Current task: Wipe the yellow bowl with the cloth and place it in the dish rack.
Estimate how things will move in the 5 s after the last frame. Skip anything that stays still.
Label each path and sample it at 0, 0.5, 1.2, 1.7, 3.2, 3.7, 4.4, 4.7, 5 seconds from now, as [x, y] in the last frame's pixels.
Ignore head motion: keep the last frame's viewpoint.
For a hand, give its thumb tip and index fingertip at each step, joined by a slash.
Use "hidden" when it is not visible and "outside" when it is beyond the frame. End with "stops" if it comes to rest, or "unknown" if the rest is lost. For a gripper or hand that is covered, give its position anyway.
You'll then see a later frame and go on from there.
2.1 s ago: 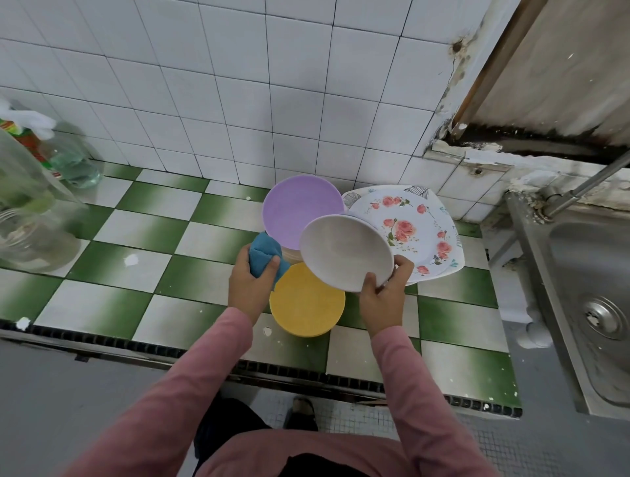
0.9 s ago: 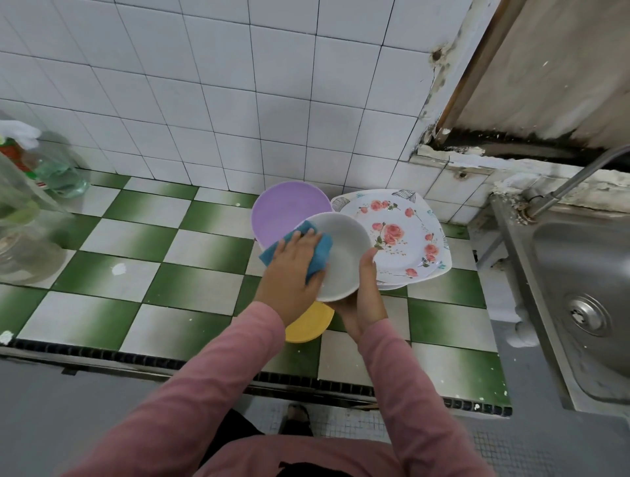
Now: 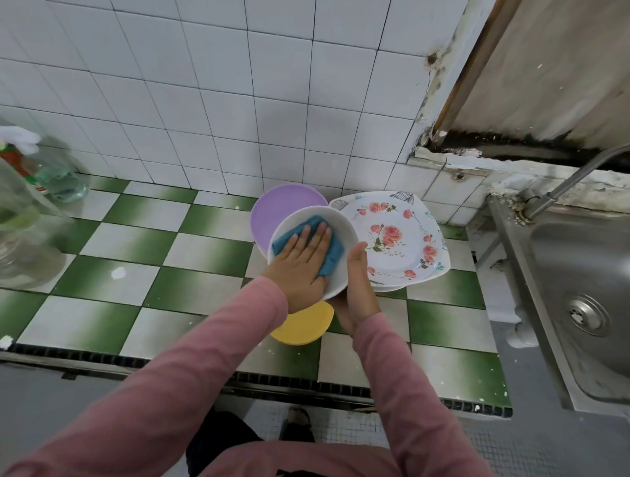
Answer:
white bowl with blue stripes: [315, 252] [327, 251] [321, 252] [325, 253] [345, 215] [338, 237] [341, 241] [342, 235] [349, 227]
blue cloth: [311, 243] [297, 258] [338, 270] [302, 243] [285, 242] [329, 213] [329, 222] [306, 214] [320, 218]
left hand: [325, 268]/[327, 228] [312, 278]/[316, 262] [352, 278]/[347, 263] [323, 269]/[319, 232] [272, 215]/[286, 222] [332, 191]/[338, 178] [331, 202]/[341, 186] [303, 194]/[319, 198] [323, 228]/[322, 200]
right hand: [355, 238]/[338, 237] [368, 238]/[348, 236] [372, 239]/[340, 244] [361, 237]/[344, 241] [388, 220]/[378, 210] [366, 206]/[344, 223] [364, 209]/[348, 231] [388, 217]/[375, 213] [384, 228]/[358, 217]

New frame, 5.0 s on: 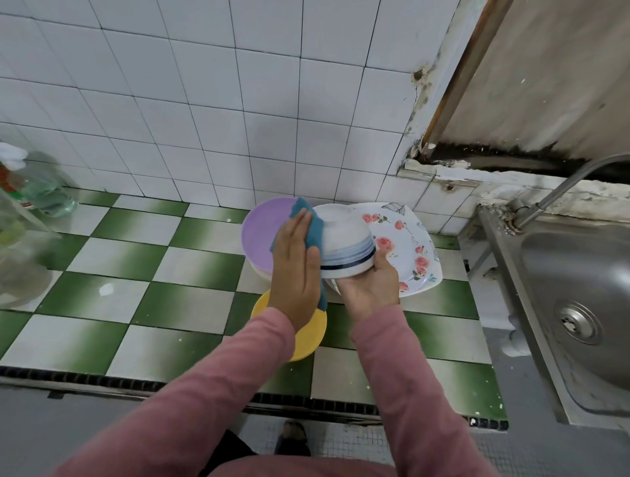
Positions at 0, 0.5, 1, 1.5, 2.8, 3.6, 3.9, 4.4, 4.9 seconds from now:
white bowl with blue stripes: [340, 242] [331, 266] [344, 244] [325, 249] [353, 247] [355, 278] [356, 278] [373, 273] [479, 370]
blue cloth: [309, 234] [331, 233] [313, 232] [336, 228] [331, 238] [310, 246] [337, 240] [374, 287] [453, 350]
left hand: [312, 245]/[311, 216] [339, 227]/[345, 214] [300, 209]/[317, 215] [352, 246]/[363, 229] [342, 255]/[342, 220] [319, 232]/[327, 232] [348, 250]/[336, 213] [398, 306]/[398, 284] [466, 307]/[483, 335]
right hand: [374, 242]/[348, 231] [356, 244]/[344, 246] [386, 226]/[374, 218] [354, 242]/[342, 231] [372, 240]/[362, 245] [388, 270]/[342, 276] [384, 266]/[339, 263] [416, 273]/[370, 258] [544, 389]/[470, 347]

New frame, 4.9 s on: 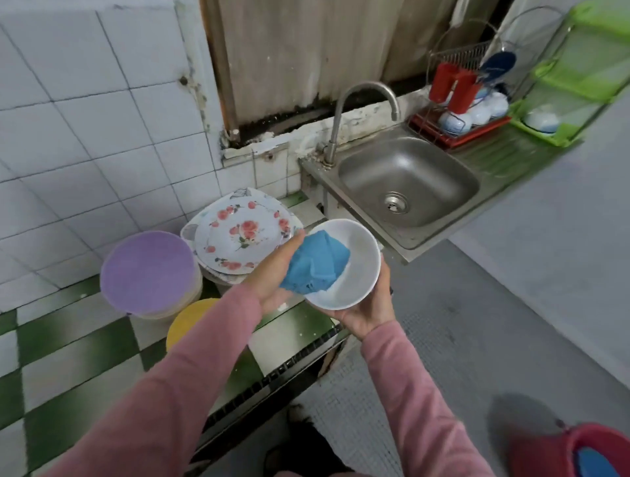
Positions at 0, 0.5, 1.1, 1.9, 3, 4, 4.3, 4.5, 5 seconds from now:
white bowl with blue stripes: [340, 265] [491, 286] outside outside [577, 94] [593, 97] hidden hidden hidden
blue cloth: [315, 263] [454, 268] [591, 231] [576, 133] [523, 105] [504, 138] [505, 179] [506, 225] [444, 314]
left hand: [306, 232]/[325, 242] [446, 247]/[463, 253] [603, 224]/[595, 220] [582, 131]/[579, 124] [526, 104]/[523, 101] [508, 136]/[502, 136] [505, 174]/[503, 177] [503, 218]/[504, 220] [437, 306]/[442, 309]
right hand: [370, 250]/[330, 256] [511, 283]/[457, 273] outside [626, 143]/[612, 158] [543, 115]/[563, 116] [519, 136]/[509, 132] [507, 170]/[500, 170] [501, 197]/[497, 199] [425, 259]/[411, 262]

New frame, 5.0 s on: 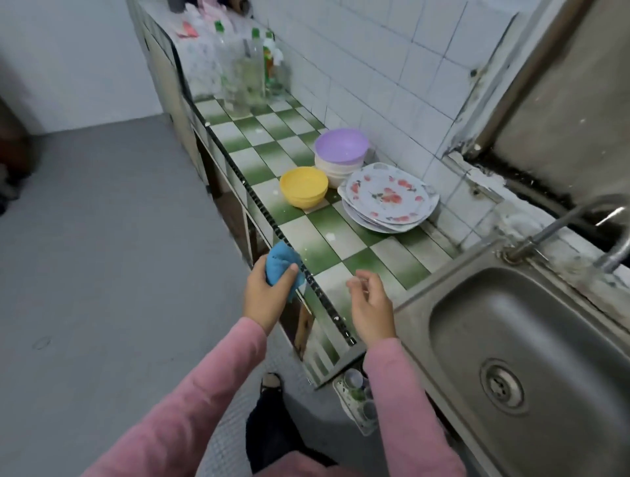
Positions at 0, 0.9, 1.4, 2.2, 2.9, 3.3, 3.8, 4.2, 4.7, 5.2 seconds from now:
blue cloth: [285, 266] [267, 141] [272, 138] [284, 140] [281, 144] stops
yellow plastic bowl: [303, 187] [303, 187] [303, 187] [305, 183] [302, 180] [302, 166] [300, 166] [312, 179] [327, 184] [330, 183]
left hand: [295, 265]/[288, 258] [273, 141]/[270, 138] [277, 138]/[274, 138] [288, 139]/[287, 139] [285, 143]/[283, 143] [293, 146]/[289, 146] stops
right hand: [353, 279]/[351, 272] [287, 178]/[328, 185] [271, 178]/[323, 168] [279, 178]/[312, 185] [277, 176]/[308, 182] [273, 161]/[306, 172] [294, 153]/[326, 168] [309, 184]/[321, 185] [320, 190]/[333, 189] [321, 189]/[336, 187]

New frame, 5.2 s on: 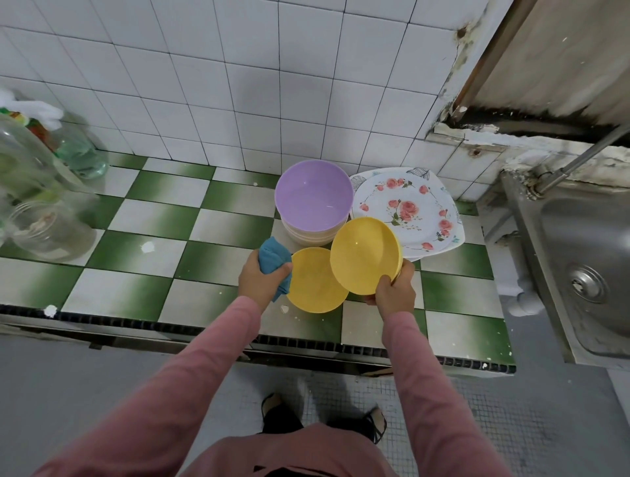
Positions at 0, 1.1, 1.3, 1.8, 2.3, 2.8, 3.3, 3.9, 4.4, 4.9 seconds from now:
blue cloth: [276, 263] [275, 260] [277, 259] [302, 234] [368, 230] [341, 234] [372, 249] [361, 202] [347, 224] [374, 209]
yellow plastic bowl: [366, 256] [356, 246] [360, 244] [369, 232] [362, 228] [363, 223] [364, 218] [346, 215] [370, 215] [355, 217]
left hand: [290, 263]/[274, 254] [290, 253]/[274, 247] [293, 252]/[278, 246] [305, 238]/[299, 223] [381, 245]/[370, 212] [360, 247]/[351, 221] [369, 243]/[356, 253] [379, 223]/[367, 183] [366, 237]/[361, 221] [385, 233]/[387, 194]
right hand: [389, 281]/[393, 260] [375, 280]/[391, 252] [375, 280]/[395, 251] [373, 250]/[401, 230] [404, 212]/[384, 214] [404, 204]/[391, 199] [412, 188]/[385, 199] [392, 191]/[368, 195] [423, 189]/[390, 196] [411, 184]/[380, 199]

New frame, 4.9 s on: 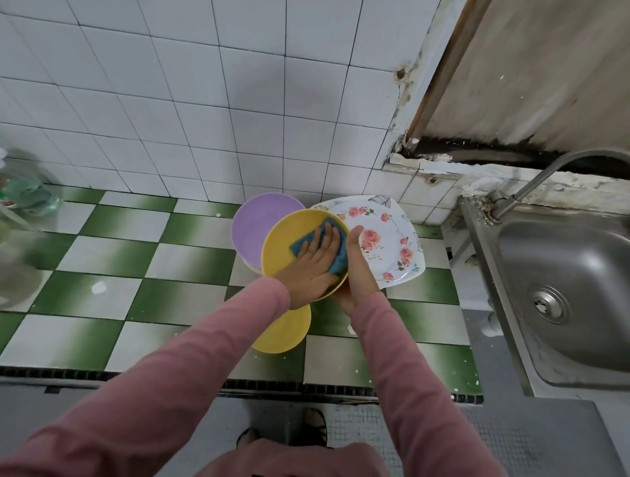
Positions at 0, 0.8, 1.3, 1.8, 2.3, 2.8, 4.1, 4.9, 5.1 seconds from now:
blue cloth: [325, 246] [299, 259] [284, 260] [315, 228] [317, 227] [299, 235] [312, 236] [308, 228] [313, 241]
yellow plastic bowl: [305, 255] [336, 247] [341, 227] [332, 226] [333, 248] [330, 249] [348, 246] [349, 254] [362, 261]
left hand: [336, 270]/[337, 231] [332, 260]/[326, 234] [272, 229]/[286, 238] [312, 213]/[313, 189] [316, 205]/[321, 194] [295, 210]/[301, 234] [302, 216]/[320, 228] [321, 218]/[313, 209] [332, 228]/[324, 224]
right hand: [355, 224]/[334, 234] [365, 239]/[335, 262] [384, 235]/[372, 225] [343, 210]/[332, 215] [348, 221]/[339, 239] [364, 226]/[350, 227] [385, 249]/[376, 239] [401, 230]/[379, 251] [410, 244]/[352, 253]

